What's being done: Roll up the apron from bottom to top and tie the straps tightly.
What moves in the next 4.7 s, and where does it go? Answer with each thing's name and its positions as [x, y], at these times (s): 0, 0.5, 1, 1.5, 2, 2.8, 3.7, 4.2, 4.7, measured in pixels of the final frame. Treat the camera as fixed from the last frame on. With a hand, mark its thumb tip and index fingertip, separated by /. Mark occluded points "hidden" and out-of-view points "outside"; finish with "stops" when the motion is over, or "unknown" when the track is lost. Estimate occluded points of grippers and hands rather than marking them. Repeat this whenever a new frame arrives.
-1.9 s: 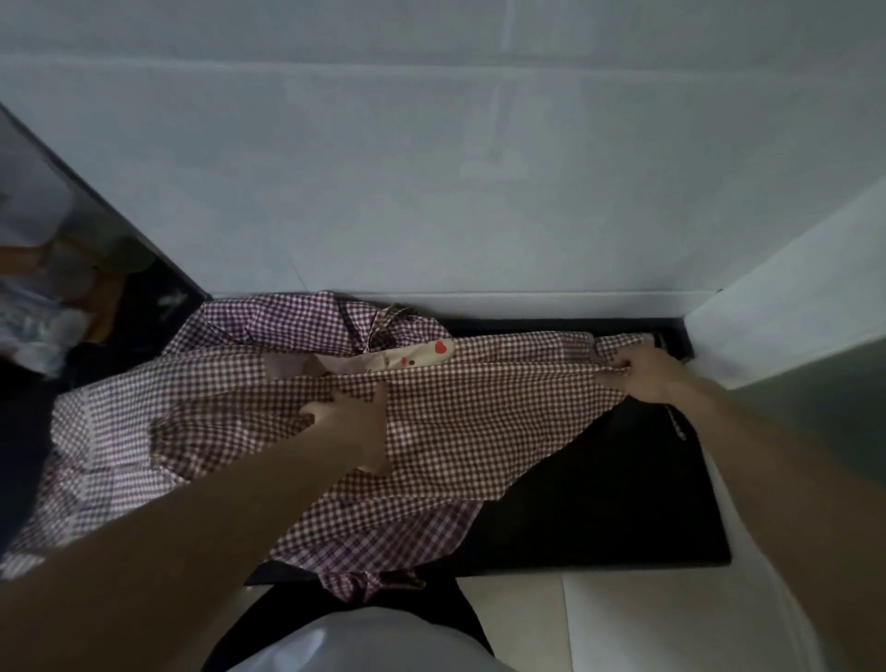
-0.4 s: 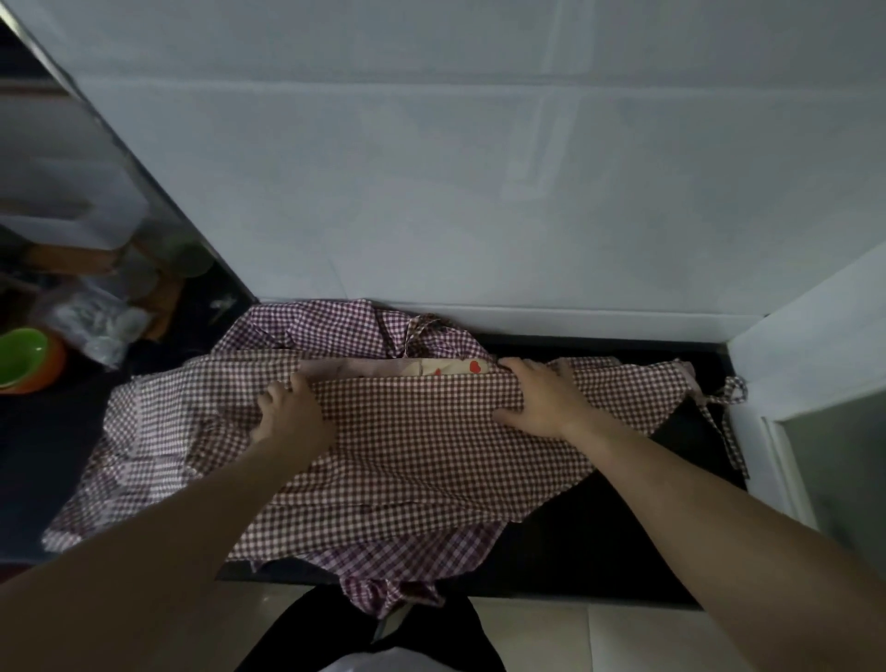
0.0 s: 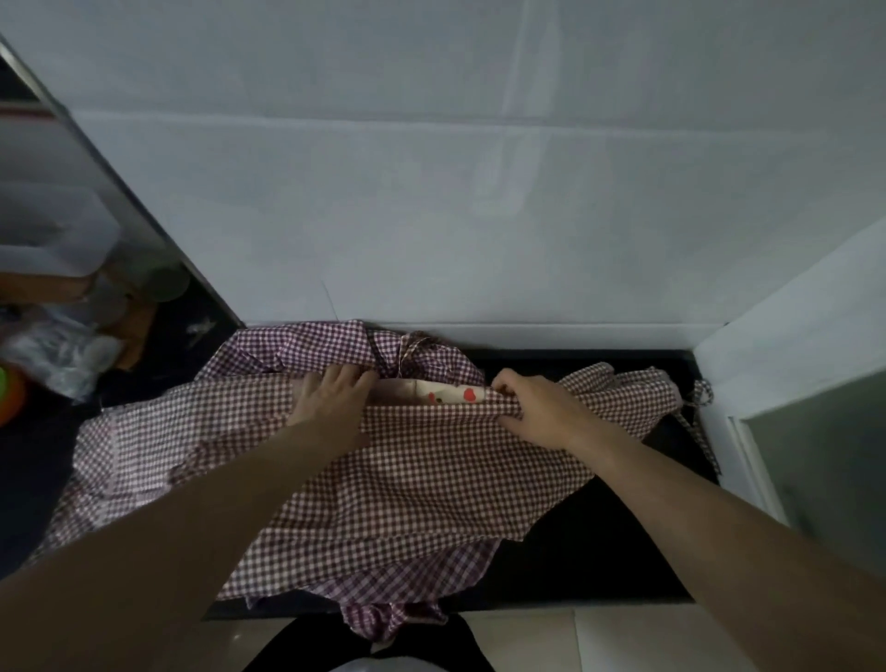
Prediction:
brown and white checked apron: [395, 471] [376, 472] [383, 478] [396, 448] [410, 459] [383, 477] [386, 474] [383, 495] [380, 455]
left hand: [374, 430]/[374, 368] [359, 408]/[352, 400] [365, 414]/[361, 405] [383, 368]/[382, 355] [379, 358]/[373, 356] [368, 381]/[362, 389] [329, 421]/[322, 375] [273, 411]/[273, 367] [265, 375]/[277, 344]
right hand: [494, 418]/[492, 401] [474, 408]/[510, 437] [494, 426]/[527, 435] [554, 411]/[558, 383] [561, 424]/[609, 449] [471, 447]/[468, 389] [537, 478]/[548, 442] [584, 492]/[614, 475] [582, 436]/[591, 424]

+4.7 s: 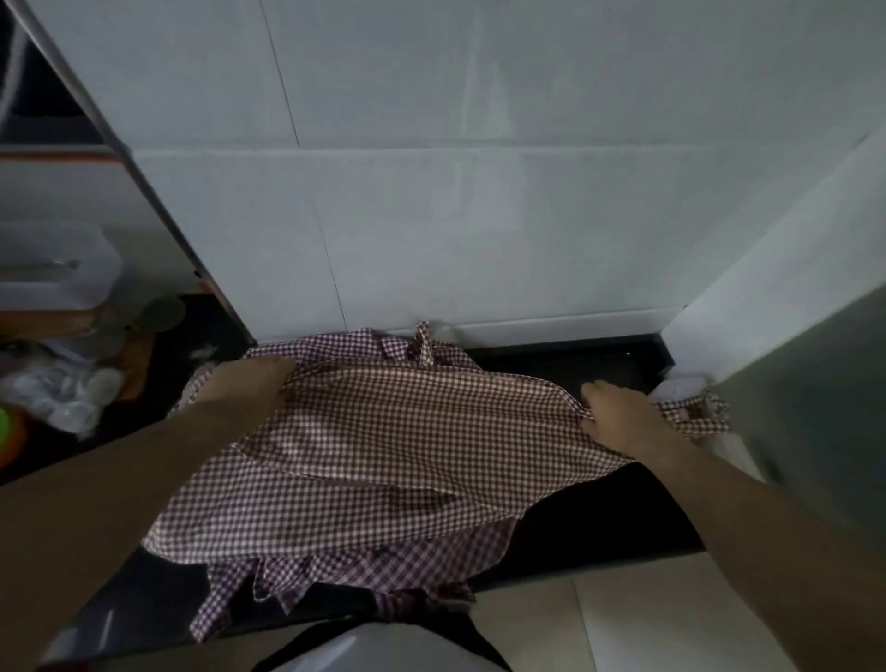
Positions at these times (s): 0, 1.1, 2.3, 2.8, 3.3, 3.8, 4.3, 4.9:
brown and white checked apron: [401, 450] [396, 439] [376, 436] [374, 453] [378, 441] [385, 450] [382, 468] [390, 468]
left hand: [287, 386]/[294, 357] [317, 397]/[316, 375] [282, 392]/[265, 378] [166, 403]/[161, 401] [275, 459]/[259, 378] [266, 454]/[282, 440] [317, 534]/[285, 503] [287, 513]/[285, 483]
right hand: [579, 413]/[585, 402] [412, 410]/[425, 339] [475, 420]/[490, 406] [483, 413]/[488, 411] [486, 399]/[485, 390] [500, 452]/[496, 442] [502, 458]/[497, 451] [470, 542]/[480, 503]

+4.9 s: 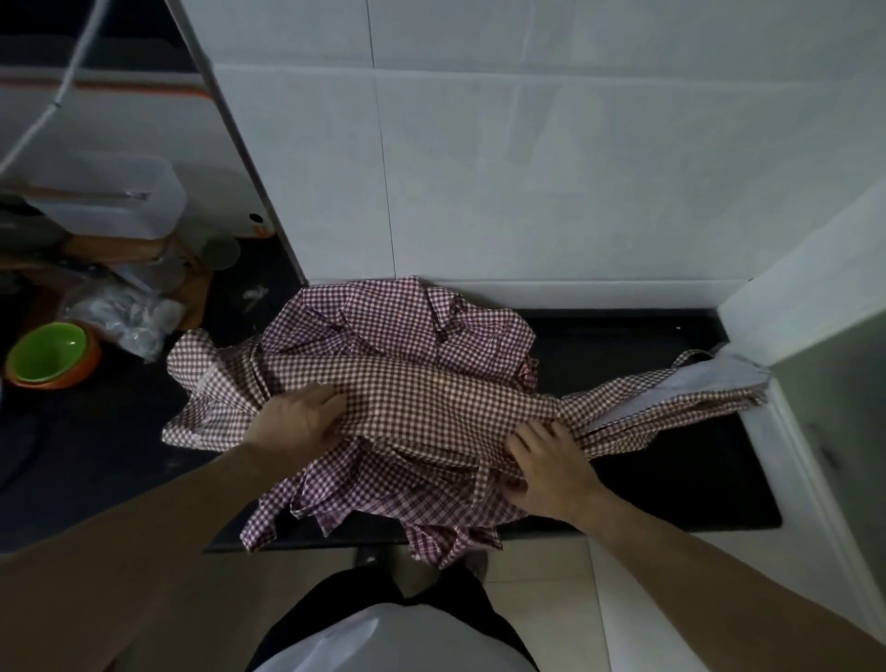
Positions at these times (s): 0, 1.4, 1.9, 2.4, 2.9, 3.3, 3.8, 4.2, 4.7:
brown and white checked apron: [429, 413] [501, 311] [474, 377] [462, 378] [442, 373] [425, 374] [467, 380] [487, 380] [486, 369]
left hand: [330, 444]/[331, 415] [304, 327]/[291, 309] [287, 378]/[292, 360] [299, 367]/[269, 350] [231, 335]/[222, 354] [224, 350]/[185, 324] [477, 390]/[478, 353] [480, 388]/[474, 355] [487, 406]/[472, 358]
right hand: [503, 491]/[515, 456] [658, 329]/[673, 321] [609, 411]/[601, 405] [605, 412]/[600, 411] [597, 414]/[600, 402] [574, 442]/[562, 424] [554, 443]/[550, 423] [585, 419]/[598, 383] [598, 378]/[600, 365]

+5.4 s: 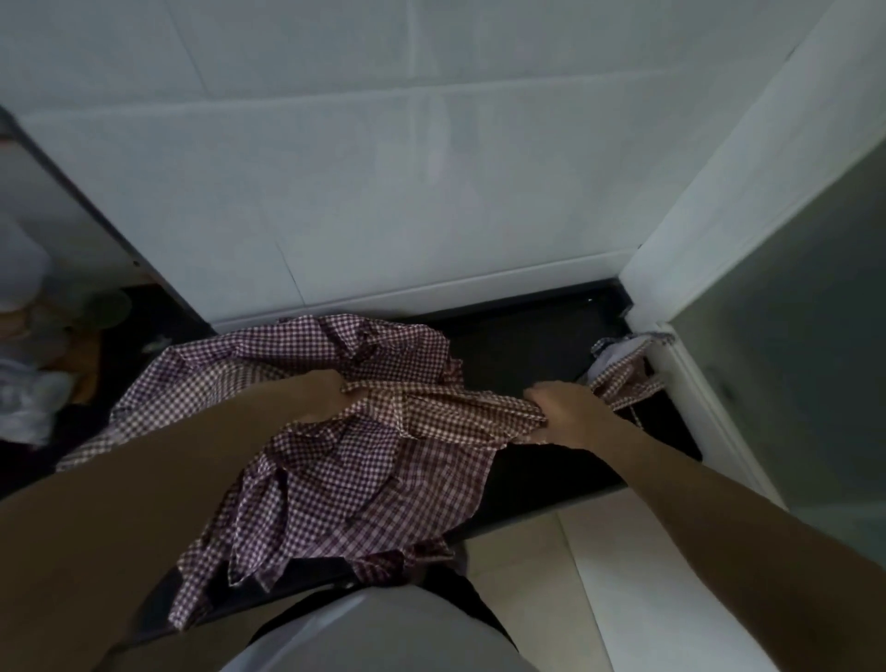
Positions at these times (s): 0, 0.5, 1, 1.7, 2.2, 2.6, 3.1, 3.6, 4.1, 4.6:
left hand: [364, 387]/[345, 391] [344, 391]/[325, 397] [339, 413]/[334, 399] [344, 437]/[334, 392] [347, 432]/[336, 390] [347, 437]/[337, 391] [356, 438]/[333, 394] [358, 443]/[349, 390] [365, 442]/[346, 402] [360, 444]/[348, 394]
right hand: [518, 436]/[529, 412] [590, 387]/[589, 390] [593, 457]/[598, 424] [632, 448]/[646, 392] [618, 382]/[610, 380] [622, 393]/[615, 389] [611, 386]/[610, 388] [626, 443]/[614, 406] [631, 414]/[624, 411] [589, 406]/[604, 407]

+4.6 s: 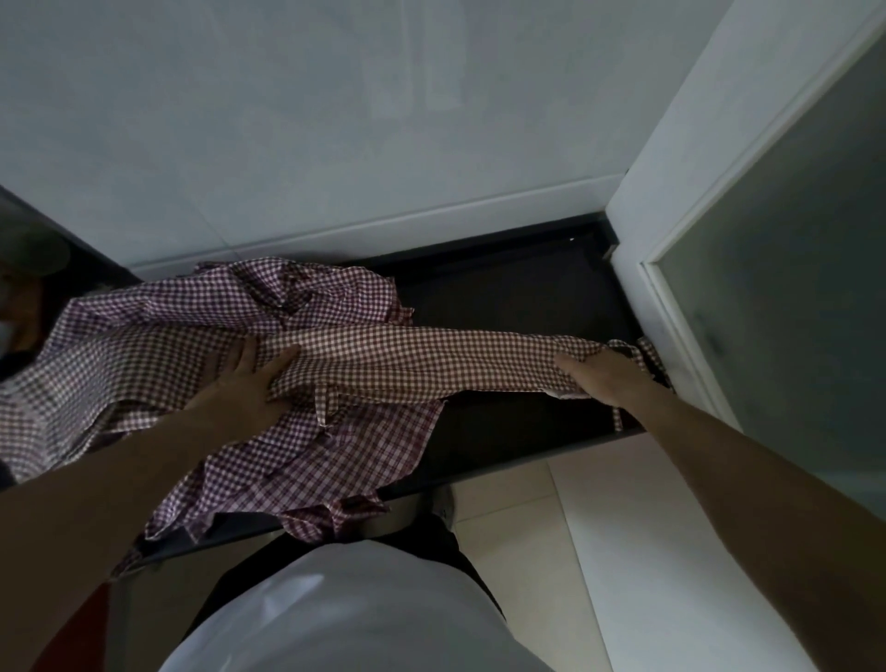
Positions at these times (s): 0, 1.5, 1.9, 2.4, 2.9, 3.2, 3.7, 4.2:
brown and white checked apron: [343, 363] [314, 368] [297, 349] [328, 414] [326, 399] [336, 408] [353, 406] [342, 408]
left hand: [296, 396]/[287, 343] [263, 426]/[265, 363] [213, 378]/[219, 359] [210, 382]/[201, 378] [159, 352]/[152, 353] [297, 389]/[301, 362] [330, 416]/[326, 358] [338, 419]/[332, 353]
right hand: [551, 357]/[575, 358] [365, 399]/[367, 367] [385, 342]/[388, 352] [403, 357]/[421, 364] [367, 368]/[396, 375] [362, 378]/[397, 373] [368, 277]/[399, 270] [524, 391]/[546, 350]

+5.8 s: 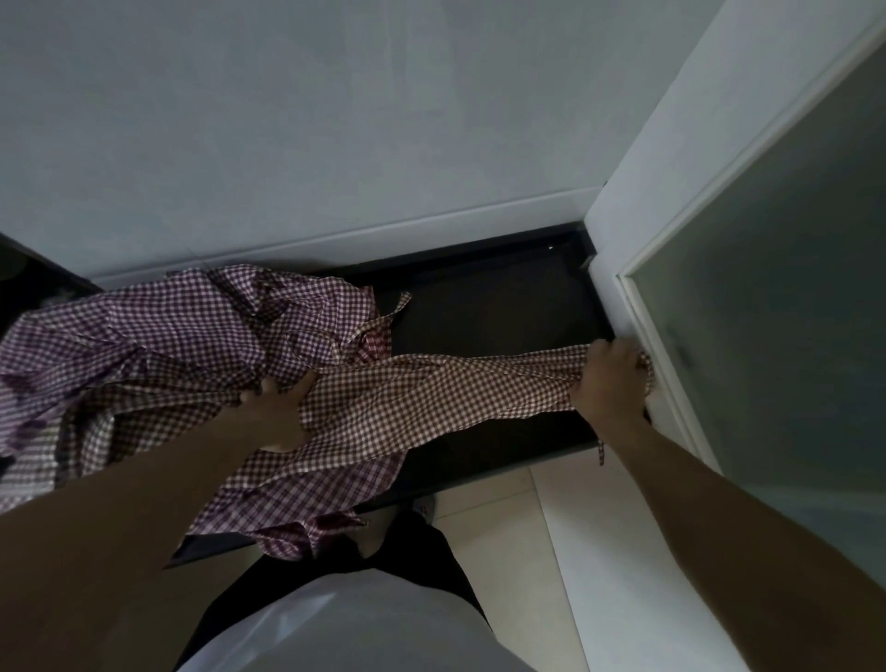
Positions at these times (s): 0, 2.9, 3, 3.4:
brown and white checked apron: [325, 416] [205, 454] [213, 452] [258, 436]
right hand: [576, 381]/[594, 361] outside/[13, 454] outside/[52, 443] [55, 462]/[117, 419]

